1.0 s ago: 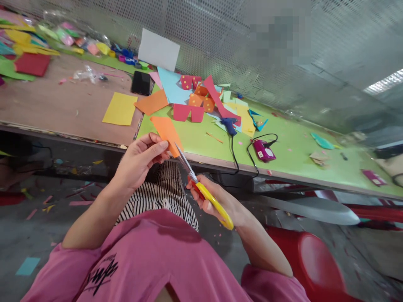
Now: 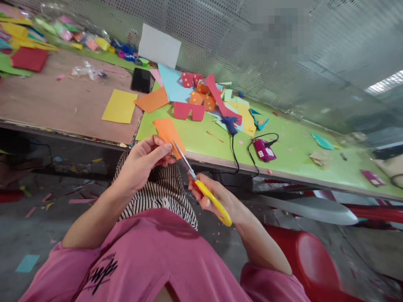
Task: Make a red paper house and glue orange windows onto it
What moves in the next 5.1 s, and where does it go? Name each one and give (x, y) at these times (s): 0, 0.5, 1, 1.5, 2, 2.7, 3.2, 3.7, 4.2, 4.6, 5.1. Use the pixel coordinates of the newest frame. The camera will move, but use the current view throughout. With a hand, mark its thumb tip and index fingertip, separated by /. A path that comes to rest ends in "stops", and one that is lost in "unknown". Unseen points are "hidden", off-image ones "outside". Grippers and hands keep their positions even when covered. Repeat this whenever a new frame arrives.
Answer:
scissors with yellow and red handles: (197, 182) (197, 183) (196, 185) (195, 185) (195, 188) (195, 190) (194, 190) (199, 199) (208, 209) (208, 215) (228, 184)
orange paper sheet: (169, 136) (168, 136) (170, 143) (167, 143) (171, 149) (170, 149) (170, 148) (171, 150) (184, 175) (176, 181) (162, 156)
narrow orange paper strip: hidden hidden hidden hidden hidden hidden hidden (171, 174) (184, 187) (183, 195) (175, 171)
left hand: (177, 143)/(164, 148) (174, 142)/(162, 144) (169, 140)/(158, 144) (167, 139)/(156, 144) (167, 143)/(157, 146) (168, 146)/(159, 148) (170, 148)/(160, 151) (166, 150)/(166, 145) (171, 162)/(168, 159) (169, 168)/(166, 164) (158, 140)/(158, 141)
right hand: (195, 204)/(191, 191) (190, 203)/(195, 193) (199, 206)/(192, 195) (189, 208)/(195, 196) (200, 214)/(191, 200) (194, 216)/(193, 202) (191, 213)/(194, 203) (212, 231)/(197, 210) (232, 251)/(199, 216) (241, 251)/(197, 224) (227, 201)/(214, 190)

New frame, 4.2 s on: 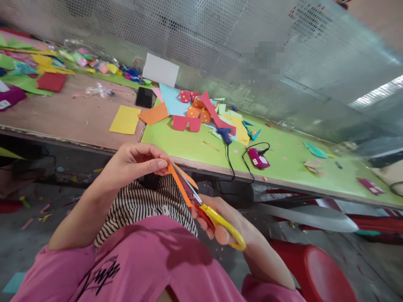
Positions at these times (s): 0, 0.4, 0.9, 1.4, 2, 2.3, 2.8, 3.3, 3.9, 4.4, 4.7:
scissors with yellow and red handles: (203, 207) (202, 210) (218, 183) (212, 151) (216, 146) stops
orange paper sheet: (180, 172) (174, 175) (163, 158) (134, 106) (156, 112) (155, 112) (154, 118) stops
narrow orange paper strip: (181, 186) (180, 192) (173, 172) (145, 114) (161, 125) (167, 128) (174, 133) (181, 143) (182, 150) stops
left hand: (170, 164)/(167, 162) (168, 170)/(166, 166) (159, 147)/(159, 147) (142, 105)/(139, 104) (153, 118)/(153, 117) (151, 116)/(151, 113) (180, 136)/(172, 140) (187, 150)/(179, 153) stops
right hand: (223, 241)/(196, 218) (229, 237)/(194, 224) (218, 198)/(209, 193) (215, 156)/(214, 149) (165, 132)/(168, 124) (171, 133)/(171, 136) (179, 142)/(175, 144) (185, 152)/(183, 153) (179, 153)/(182, 160) stops

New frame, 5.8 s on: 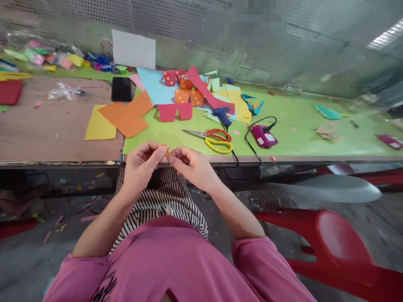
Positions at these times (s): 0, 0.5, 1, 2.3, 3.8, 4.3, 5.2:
narrow orange paper strip: (166, 150) (168, 150) (167, 150) (167, 153) (173, 162) stops
left hand: (167, 146)/(163, 151) (169, 146)/(167, 150) (174, 153)/(166, 156) (173, 157)/(167, 160) (172, 165)/(177, 166) (172, 164)/(173, 169) (169, 165)/(169, 165)
right hand: (166, 157)/(170, 162) (167, 158)/(172, 163) (167, 159)/(173, 163) (170, 159)/(175, 162) (173, 165)/(179, 166) (174, 166)/(172, 163) (174, 168)/(179, 171)

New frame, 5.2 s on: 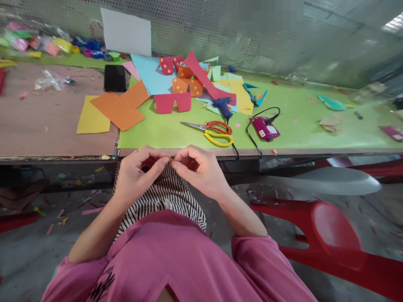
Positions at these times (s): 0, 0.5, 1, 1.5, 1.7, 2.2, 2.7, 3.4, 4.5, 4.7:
narrow orange paper strip: (171, 158) (171, 158) (172, 159) (174, 156) (170, 159) (169, 161) (169, 164) (171, 165) stops
left hand: (166, 159)/(167, 159) (169, 155)/(165, 161) (168, 158)/(166, 162) (165, 155)/(163, 150) (173, 165)/(171, 155) (171, 162)/(166, 161) (170, 164)/(163, 165) (169, 165)/(168, 168) (167, 165)/(171, 164) (166, 166)/(169, 168)
right hand: (171, 162)/(176, 166) (171, 162)/(169, 160) (170, 163)/(173, 159) (175, 155)/(180, 162) (172, 157)/(178, 164) (171, 164)/(171, 163) (175, 164)/(169, 163) (174, 167)/(174, 168) (174, 168)/(177, 170) (174, 168)/(176, 170)

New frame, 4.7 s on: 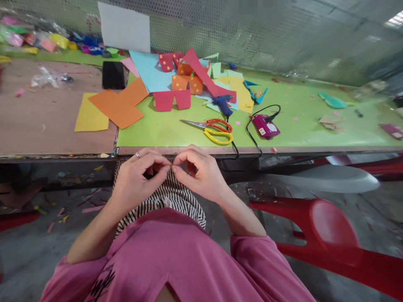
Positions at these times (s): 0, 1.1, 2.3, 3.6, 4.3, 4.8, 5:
scissors with yellow and red handles: (207, 128) (207, 128) (180, 183) (199, 152) (181, 163) (186, 163) (181, 170)
narrow orange paper strip: (171, 164) (166, 164) (138, 141) (165, 165) (171, 170) (172, 167) (173, 166)
left hand: (166, 165)/(168, 166) (166, 163)/(160, 165) (139, 138)/(137, 143) (161, 163)/(162, 167) (168, 172)/(169, 175) (166, 166)/(170, 170) (167, 168)/(168, 173)
right hand: (174, 166)/(176, 168) (192, 150)/(186, 148) (195, 201)/(174, 194) (172, 174)/(185, 163) (172, 177)/(182, 167) (171, 174)/(181, 164) (176, 177)/(183, 167)

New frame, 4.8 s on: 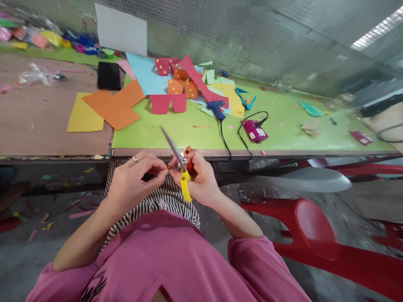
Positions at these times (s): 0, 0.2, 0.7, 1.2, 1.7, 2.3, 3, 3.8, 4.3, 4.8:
scissors with yellow and red handles: (183, 164) (178, 171) (206, 151) (206, 153) (181, 186) (183, 187) (185, 189) (186, 188) (184, 193) (196, 148)
narrow orange paper strip: (168, 169) (169, 167) (172, 164) (167, 161) (148, 148) (147, 146) (149, 148) (150, 149) (152, 158) (151, 153)
left hand: (162, 168)/(166, 172) (163, 169)/(164, 174) (170, 168)/(170, 164) (167, 164)/(163, 160) (155, 145)/(147, 151) (150, 143)/(144, 148) (155, 141)/(149, 150) (155, 144)/(149, 150) (154, 155)/(148, 157) (152, 151)/(148, 155)
right hand: (167, 176)/(177, 165) (172, 178)/(179, 169) (172, 163)/(188, 161) (166, 159)/(184, 161) (169, 207)/(175, 191) (174, 204)/(177, 194) (177, 203)/(180, 197) (178, 204)/(180, 198) (176, 211)/(183, 203) (191, 157)/(197, 146)

